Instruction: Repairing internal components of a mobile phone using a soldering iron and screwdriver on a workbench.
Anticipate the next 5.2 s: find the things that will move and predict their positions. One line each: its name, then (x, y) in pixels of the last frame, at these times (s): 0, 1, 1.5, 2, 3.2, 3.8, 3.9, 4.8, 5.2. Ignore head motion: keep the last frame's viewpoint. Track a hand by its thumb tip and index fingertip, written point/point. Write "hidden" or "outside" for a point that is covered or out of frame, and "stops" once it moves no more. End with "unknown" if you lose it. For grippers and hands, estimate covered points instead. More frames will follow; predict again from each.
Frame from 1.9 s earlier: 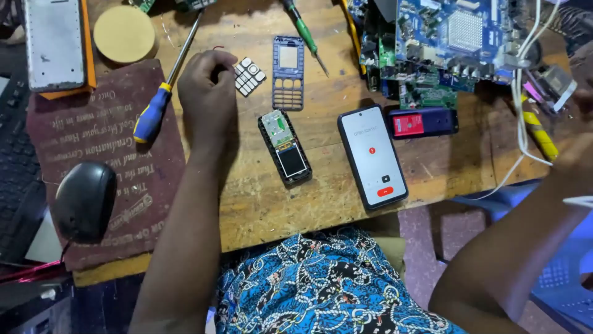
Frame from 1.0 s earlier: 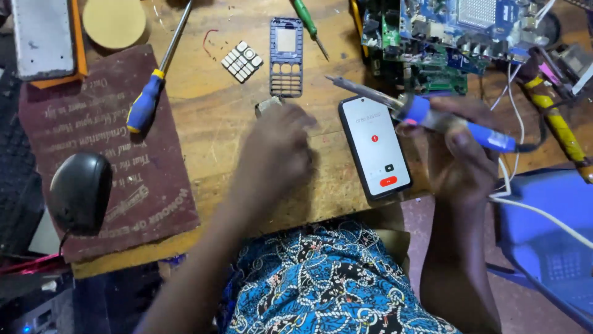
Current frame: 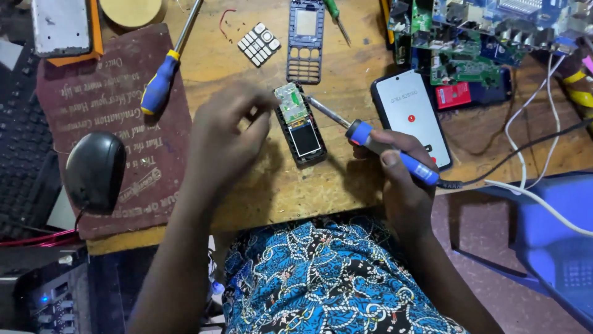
left hand: (268, 111)/(281, 103) (303, 88)/(301, 83) stops
right hand: (387, 156)/(377, 137) (381, 151)/(370, 132) (387, 147)/(375, 129) (384, 146)/(374, 128) (390, 143)/(378, 125) stops

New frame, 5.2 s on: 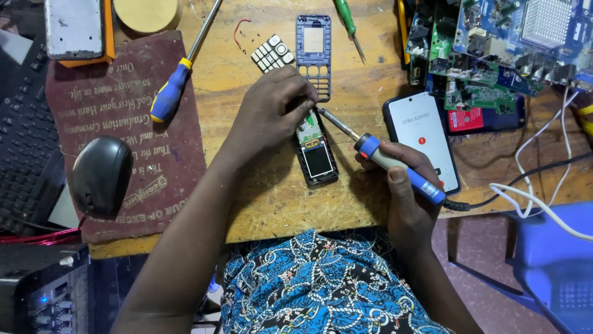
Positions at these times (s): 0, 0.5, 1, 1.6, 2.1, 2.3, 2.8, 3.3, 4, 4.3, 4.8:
blue and grey soldering iron: (384, 159) (383, 157) (384, 158) (384, 158) (384, 158) (384, 158) (384, 158) (385, 158) outside outside outside
right hand: (399, 167)/(386, 146) (403, 167)/(388, 146) (405, 166)/(390, 145) (406, 166)/(392, 145) (400, 166)/(386, 146) (400, 167)/(385, 146) (400, 166)/(385, 145) (398, 168)/(383, 146) outside outside outside

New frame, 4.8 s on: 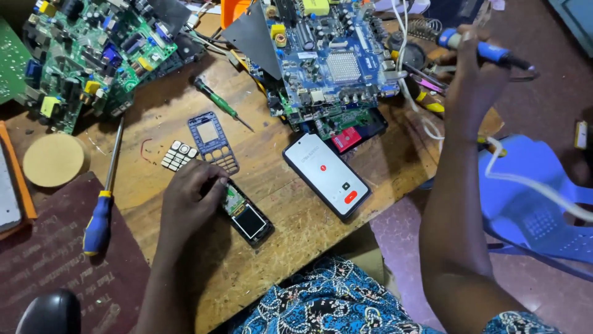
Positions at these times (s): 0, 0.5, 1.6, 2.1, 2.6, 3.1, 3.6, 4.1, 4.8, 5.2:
left hand: (222, 180)/(224, 175) (221, 183)/(223, 177) (228, 178)/(223, 175) (231, 179)/(224, 178) stops
right hand: (469, 37)/(461, 34) (465, 40)/(462, 33) (232, 188)/(233, 170) (233, 180)/(228, 167) (239, 175)/(229, 165) (237, 180)/(231, 168) (233, 181)/(228, 167) stops

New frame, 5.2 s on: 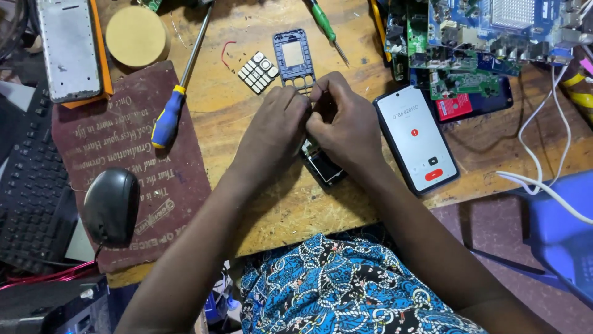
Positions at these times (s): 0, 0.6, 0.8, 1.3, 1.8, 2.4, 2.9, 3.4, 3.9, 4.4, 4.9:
small green screwdriver: (324, 24) (324, 24) (324, 24) (324, 24) (324, 24) (324, 24) (324, 24) (324, 24) (320, 22) (342, 65) (359, 143)
left hand: (316, 117)/(305, 114) (317, 117)/(308, 112) (312, 115)/(306, 109) (298, 119)/(295, 108) (295, 120)/(292, 107) (298, 121)/(298, 112) (300, 121)/(301, 109) (300, 120)/(301, 109) (301, 120)/(301, 114) (306, 133)/(302, 116) (306, 134)/(303, 116)
right hand: (316, 116)/(314, 98) (318, 115)/(306, 95) (317, 115)/(302, 95) (319, 112)/(311, 93) (317, 117)/(310, 101) (317, 113)/(310, 98) (321, 110)/(315, 97) (321, 110)/(315, 98) (325, 61)/(332, 19) (337, 95)/(330, 95) (332, 136)/(333, 125)

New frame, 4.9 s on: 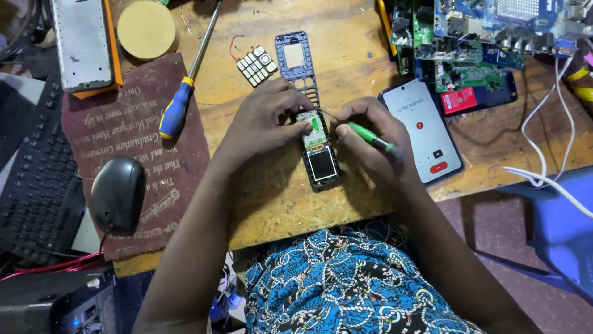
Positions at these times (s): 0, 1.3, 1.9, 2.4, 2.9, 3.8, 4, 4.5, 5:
small green screwdriver: (365, 134) (340, 149) (365, 133) (364, 133) (365, 129) (353, 137) (356, 137) (364, 130) (364, 129)
right hand: (339, 127)/(340, 117) (325, 140)/(324, 132) (350, 120)/(348, 118) (348, 120)/(346, 117) (345, 116)/(344, 109) (331, 127)/(333, 119) (333, 127)/(334, 119) (341, 119)/(340, 111) (340, 118)/(340, 113)

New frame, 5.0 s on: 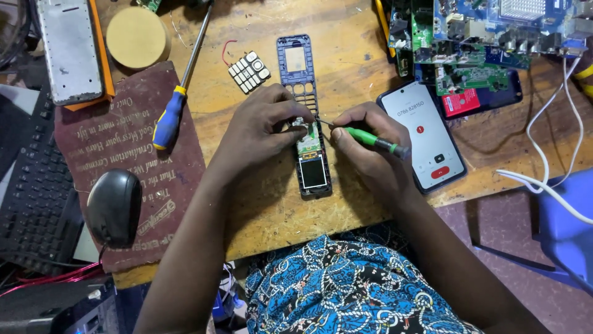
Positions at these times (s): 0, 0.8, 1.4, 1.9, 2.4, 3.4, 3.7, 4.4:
blue and grey soldering iron: hidden hidden outside outside outside (420, 136) stops
small green screwdriver: (362, 136) (355, 111) (337, 116) stops
left hand: (308, 130)/(317, 117) (307, 131)/(315, 116) (310, 134)/(320, 116) (311, 131)/(319, 111) (313, 132)/(320, 115) (319, 112)/(320, 110) stops
right hand: (337, 126)/(337, 121) (345, 124)/(359, 72) (526, 92)/(525, 69) outside outside (449, 120)/(424, 124) (447, 118)/(422, 124) (448, 112)/(423, 120)

